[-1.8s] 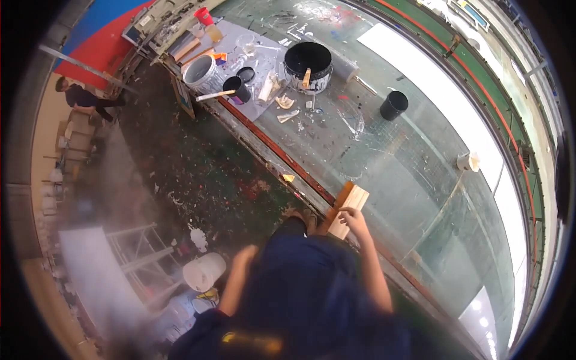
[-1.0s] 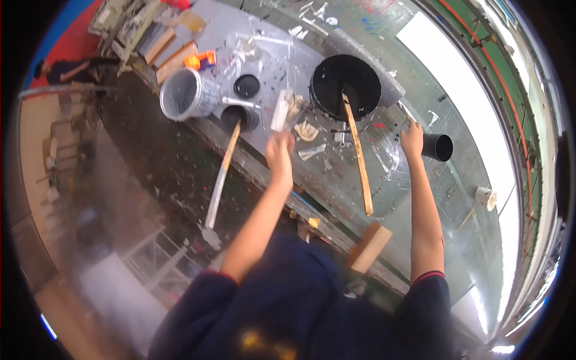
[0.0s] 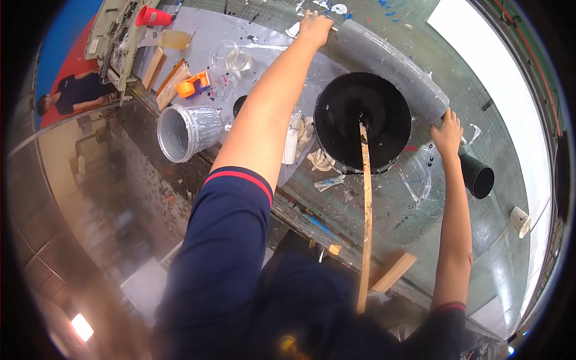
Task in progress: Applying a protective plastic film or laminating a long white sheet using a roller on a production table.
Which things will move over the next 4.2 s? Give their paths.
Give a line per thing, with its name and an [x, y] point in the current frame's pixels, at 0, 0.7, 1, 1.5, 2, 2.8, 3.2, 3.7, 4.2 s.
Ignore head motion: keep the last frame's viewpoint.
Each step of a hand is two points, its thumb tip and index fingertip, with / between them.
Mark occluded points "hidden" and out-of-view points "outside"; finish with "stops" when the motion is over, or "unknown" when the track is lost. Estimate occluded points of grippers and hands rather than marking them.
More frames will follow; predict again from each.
grey roller with metal handles: [396, 67] [388, 74] [390, 57] [385, 125] [393, 308] [383, 341] [409, 341] [454, 309] [461, 308]
left hand: [322, 29]/[330, 25] [311, 31]/[316, 29] [298, 33]/[300, 25] [223, 76]/[224, 58] [282, 282]/[304, 289] [405, 336]/[409, 333] [424, 324]/[429, 322] [449, 295]/[454, 289] [458, 303]/[461, 301]
right hand: [438, 126]/[445, 112] [435, 121]/[443, 103] [470, 100]/[472, 76] [474, 217]/[466, 194] [411, 349]/[422, 330] [363, 348]/[365, 343] [390, 353]/[391, 349] [453, 321]/[455, 317] [460, 308]/[461, 305]

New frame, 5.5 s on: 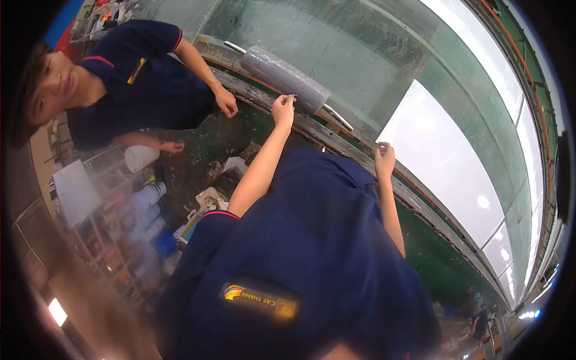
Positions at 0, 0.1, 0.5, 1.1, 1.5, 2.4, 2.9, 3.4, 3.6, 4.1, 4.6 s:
small red and blue scrap: [292, 97] [293, 96] [289, 96] [293, 97] [294, 98] [293, 95] [269, 91] [225, 107] [220, 104] hidden hidden
left hand: [291, 96]/[293, 101] [290, 96]/[294, 100] [282, 93]/[287, 97] [296, 95]/[291, 96] [295, 96]/[290, 97] [295, 94]/[294, 95] [262, 90]/[260, 91] [215, 109]/[221, 107] [214, 111]/[218, 109] [218, 145]/[221, 143] [226, 95]/[242, 81]
right hand: [378, 148]/[380, 144] [374, 146]/[376, 141] [371, 144]/[372, 138] [368, 153]/[369, 150] [367, 154]/[368, 151] [366, 155]/[367, 153] [362, 154]/[362, 151] [362, 151]/[361, 150] [362, 150]/[361, 149] stops

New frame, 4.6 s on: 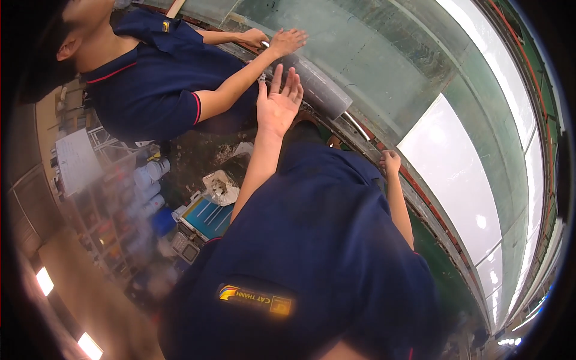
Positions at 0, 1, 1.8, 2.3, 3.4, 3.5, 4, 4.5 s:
grey roller with metal handles: [315, 85] [315, 85] [306, 77] [306, 76] [308, 87] [307, 87] [306, 86] [310, 84]
left hand: [263, 78]/[281, 67] [258, 49]/[250, 41] [289, 49]/[290, 40] [278, 49]/[277, 46] [264, 57]/[262, 59] [264, 58]/[262, 61] [263, 58]/[262, 61] [269, 61]/[271, 54]
right hand: [385, 152]/[382, 151] [385, 150]/[382, 149] [342, 123]/[347, 116] [348, 126]/[352, 118] [265, 101]/[264, 79] [266, 101]/[264, 80] [253, 102]/[255, 83] [311, 107]/[312, 100]

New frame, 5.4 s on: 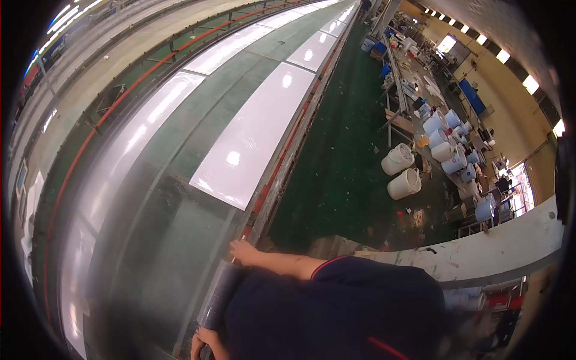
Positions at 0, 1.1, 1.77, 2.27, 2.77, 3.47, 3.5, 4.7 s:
grey roller with metal handles: [219, 295] [219, 296] [219, 297] [222, 294] [227, 276] [242, 206] [243, 205] [184, 184]
left hand: [204, 326]/[203, 325] [209, 325]/[206, 325] [207, 325]/[205, 326] [213, 329]/[206, 327] [223, 315]/[220, 314] [226, 245]/[225, 242] [226, 243]/[225, 240] [160, 222]/[156, 221]
right hand: [243, 261]/[234, 254] [242, 262]/[235, 255] [243, 259]/[236, 254] [243, 260]/[238, 257] [246, 233]/[244, 229] [265, 168]/[265, 165] [265, 168]/[265, 165] [201, 148]/[199, 146]

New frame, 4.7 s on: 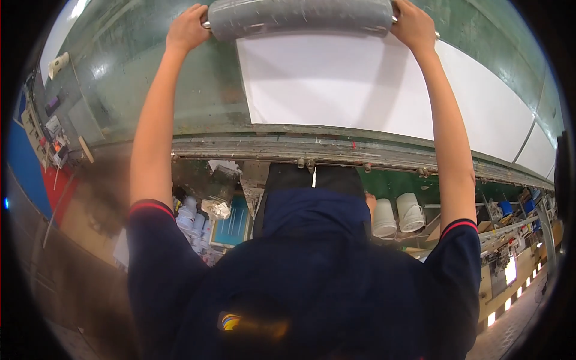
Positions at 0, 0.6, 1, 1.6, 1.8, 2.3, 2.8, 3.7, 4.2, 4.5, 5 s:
grey roller with metal handles: [301, 15] [308, 105] [345, 128] [399, 42] [393, 16] [376, 139] [433, 145] [444, 105] [450, 148] [471, 150] [498, 72]
left hand: [208, 22]/[204, 15] [233, 105]/[230, 103] [268, 125]/[266, 122] [316, 20]/[309, 15] outside [307, 126]/[306, 124] [380, 136]/[377, 133] [390, 86]/[382, 84] [407, 138]/[404, 133] [439, 145]/[437, 140] [467, 44]/[463, 39]
right hand: [395, 17]/[397, 11] [386, 111]/[388, 111] [406, 141]/[408, 137] [461, 64]/[461, 62] [462, 41]/[463, 41] [427, 145]/[430, 143] [469, 150]/[469, 150] [481, 119]/[482, 117] [478, 159]/[479, 155] [494, 154]/[494, 153] [521, 90]/[520, 89]

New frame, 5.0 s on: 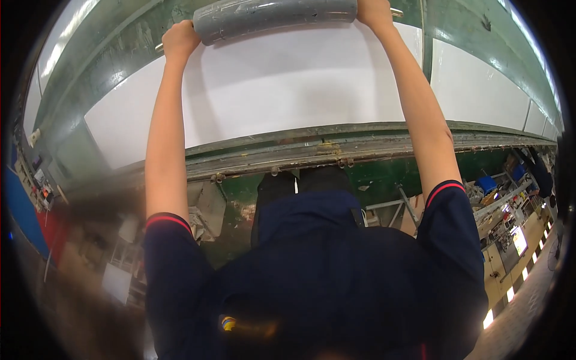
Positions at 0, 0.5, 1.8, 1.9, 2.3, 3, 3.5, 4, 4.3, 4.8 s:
grey roller with metal handles: [275, 13] [294, 124] [364, 18] [361, 30] [362, 117] [416, 117] [439, 37] [439, 54] [433, 103] [431, 122]
left hand: [197, 30]/[196, 28] [225, 134]/[225, 131] outside outside [284, 108]/[277, 117] [384, 98]/[372, 104] outside [381, 15]/[374, 22] [383, 87]/[376, 89] [394, 117]/[380, 121]
right hand: [356, 5]/[358, 5] [361, 117]/[361, 115] [430, 12]/[429, 14] [427, 21]/[425, 25] [421, 108]/[420, 113] [459, 114]/[456, 119] [479, 35]/[478, 39] [477, 50]/[476, 54] [469, 98]/[467, 101] [466, 115]/[463, 116]

